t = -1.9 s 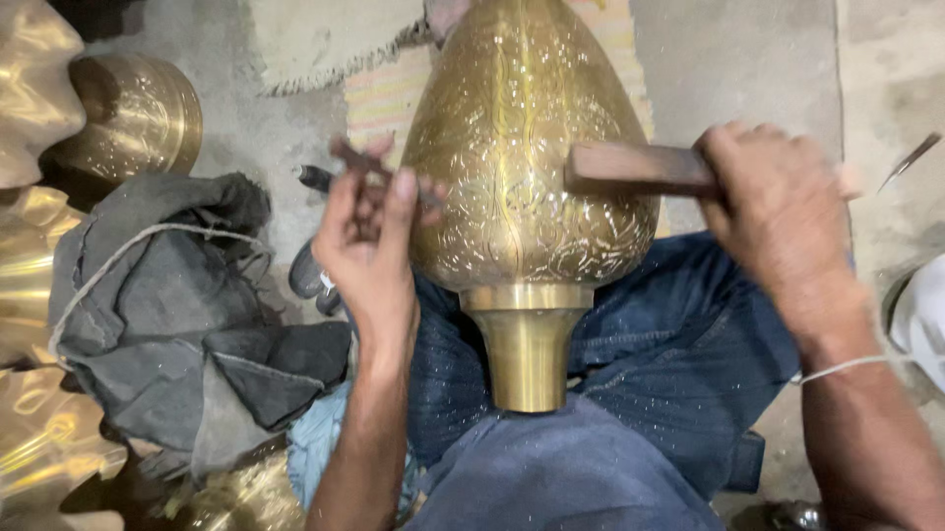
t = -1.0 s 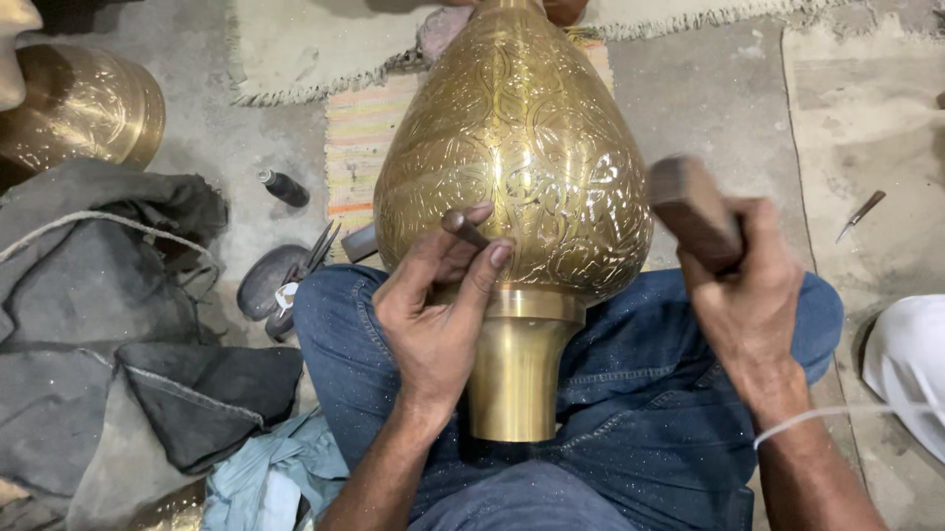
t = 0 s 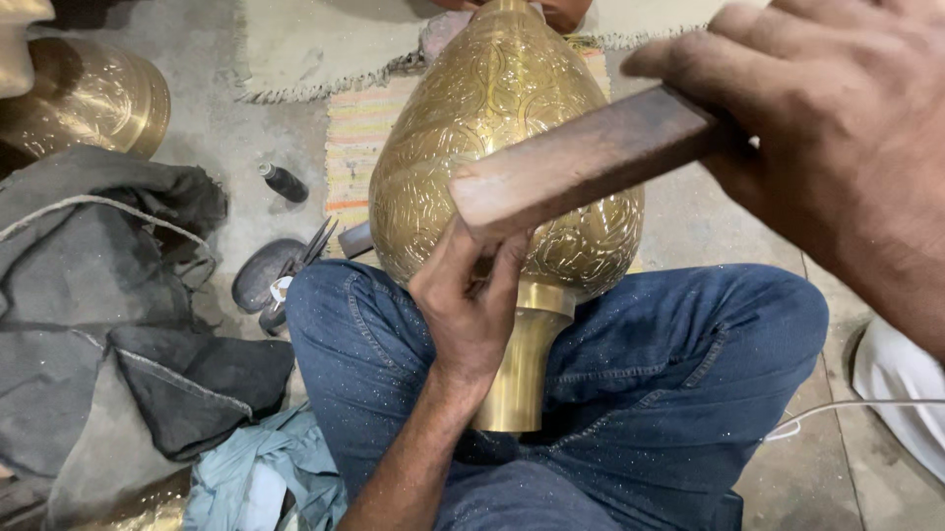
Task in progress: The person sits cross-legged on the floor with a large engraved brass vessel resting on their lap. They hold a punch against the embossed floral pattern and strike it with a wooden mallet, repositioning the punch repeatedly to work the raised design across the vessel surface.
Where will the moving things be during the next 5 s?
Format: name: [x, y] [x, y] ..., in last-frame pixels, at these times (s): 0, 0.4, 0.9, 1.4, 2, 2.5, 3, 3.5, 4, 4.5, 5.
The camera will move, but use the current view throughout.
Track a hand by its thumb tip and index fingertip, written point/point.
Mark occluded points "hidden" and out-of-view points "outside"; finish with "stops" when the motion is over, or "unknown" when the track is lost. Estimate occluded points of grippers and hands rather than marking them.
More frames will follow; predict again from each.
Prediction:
wooden mallet stick: [628, 148] [641, 71] [628, 80] [639, 70] [626, 79] [626, 88] [626, 145] [628, 142] [629, 130] [623, 148] [628, 148]
left hand: [520, 227]/[503, 200] [517, 225]/[502, 193] [525, 224]/[507, 190] [527, 223]/[509, 186] [528, 223]/[508, 195] [530, 221]/[512, 179] [532, 231]/[514, 209] [524, 228]/[513, 218] [524, 233]/[510, 216] stops
right hand: [680, 130]/[670, 76] [678, 87]/[679, 39] [702, 89]/[701, 55] [686, 92]/[686, 55] [672, 119]/[674, 53] [695, 105]/[688, 77] [675, 123]/[678, 80] [698, 101]/[700, 83] [722, 90]/[719, 83] [704, 112]/[711, 103] [702, 125]/[713, 112]

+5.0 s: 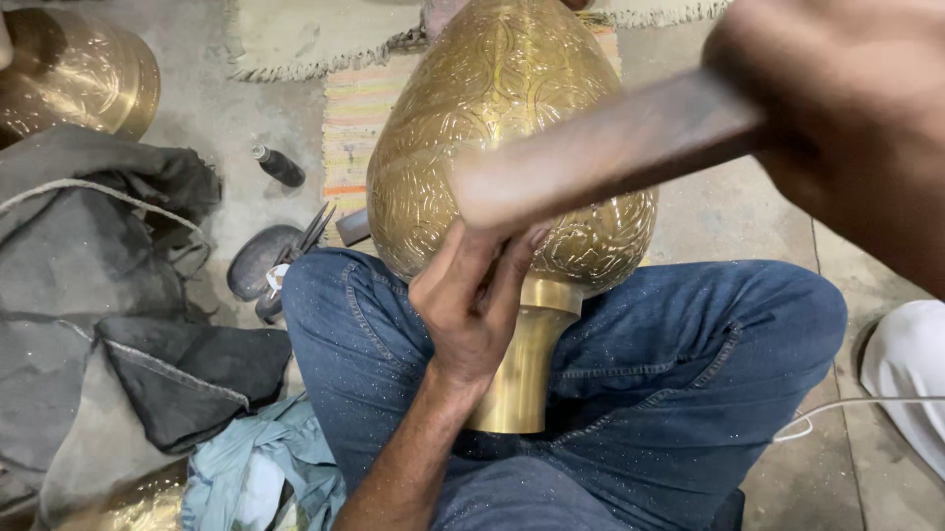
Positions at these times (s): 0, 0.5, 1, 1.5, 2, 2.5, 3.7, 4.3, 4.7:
metal punch: hidden hidden hidden hidden hidden hidden [549, 270] [568, 230] [570, 226]
wooden mallet stick: [642, 136] [655, 124] [666, 152] [703, 126] [655, 162] [655, 165] [747, 223] [663, 192] [718, 176]
left hand: [534, 235]/[516, 201] [532, 233]/[514, 203] [529, 245]/[510, 226] [523, 245]/[503, 202] [525, 245]/[509, 225] [535, 241]/[518, 224] [532, 271]/[546, 239] [549, 262]/[566, 217] [553, 258]/[575, 207]
right hand: [724, 112]/[737, 97] [737, 100]/[728, 82] [715, 120]/[721, 90] [739, 132]/[736, 102] [761, 114]/[764, 99] [761, 122]/[762, 107] [705, 166]/[741, 133] [686, 221]/[707, 192] [738, 194]/[769, 164]

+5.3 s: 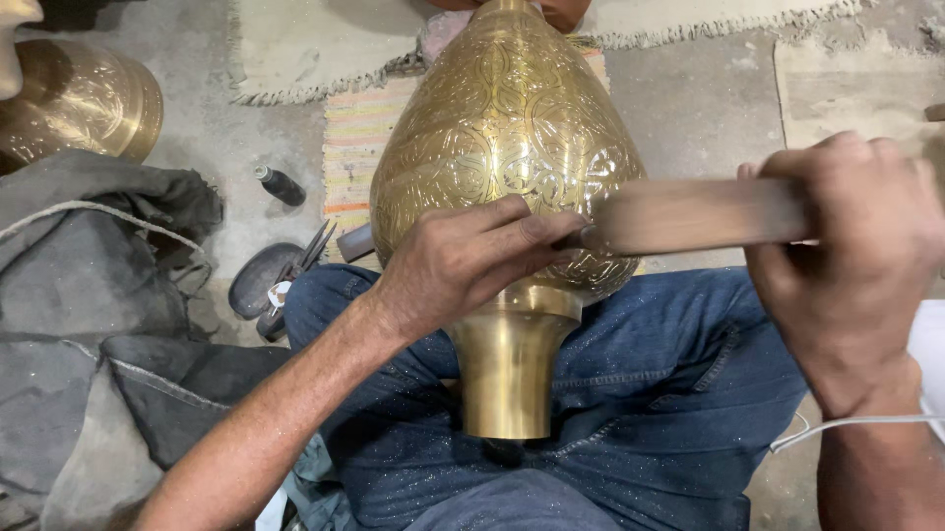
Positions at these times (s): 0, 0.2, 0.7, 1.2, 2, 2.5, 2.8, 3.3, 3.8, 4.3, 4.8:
metal punch: [570, 240] [565, 243] [568, 239] [575, 234] [575, 229] [560, 236] [559, 232] [563, 229] [565, 222] [579, 214] [578, 214]
wooden mallet stick: [731, 212] [716, 215] [730, 205] [769, 196] [758, 179] [712, 202] [711, 197] [712, 195] [720, 186] [889, 129] [839, 120]
left hand: [548, 273]/[568, 223] [551, 268]/[564, 222] [550, 271]/[573, 219] [552, 267]/[571, 217] [553, 269]/[566, 215] [558, 262]/[565, 217] [563, 255]/[570, 217] [560, 254]/[569, 213] [560, 249]/[570, 214] [559, 250]/[578, 198] [557, 250]/[577, 197]
right hand: [747, 209]/[769, 191] [743, 179]/[763, 172] [750, 186]/[779, 170] [749, 199]/[776, 173] [727, 192]/[774, 159] [742, 204]/[770, 168] [751, 207]/[769, 177] [746, 210]/[759, 179] [752, 200]/[770, 163] [797, 156]/[800, 173] [749, 179]/[790, 154]

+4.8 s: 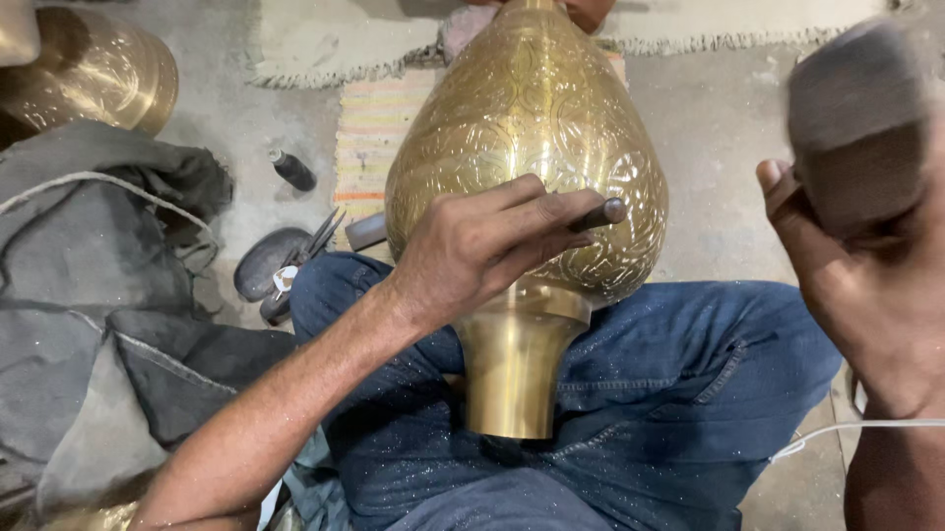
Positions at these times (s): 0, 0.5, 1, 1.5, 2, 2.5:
metal punch: [594, 218] [588, 211] [587, 218] [572, 222] [585, 212] [572, 224]
wooden mallet stick: [864, 140] [844, 153] [860, 127] [736, 189] [753, 175] [731, 189]
left hand: [569, 252]/[593, 200] [563, 244]/[578, 199] [562, 250]/[575, 208] [568, 249]/[579, 201] [567, 247]/[578, 207] [567, 252]/[576, 208]
right hand: [768, 194]/[811, 171] [772, 189]/[812, 160] [753, 210]/[791, 156] [779, 209]/[802, 172] [784, 207]/[801, 170] [789, 204]/[811, 161]

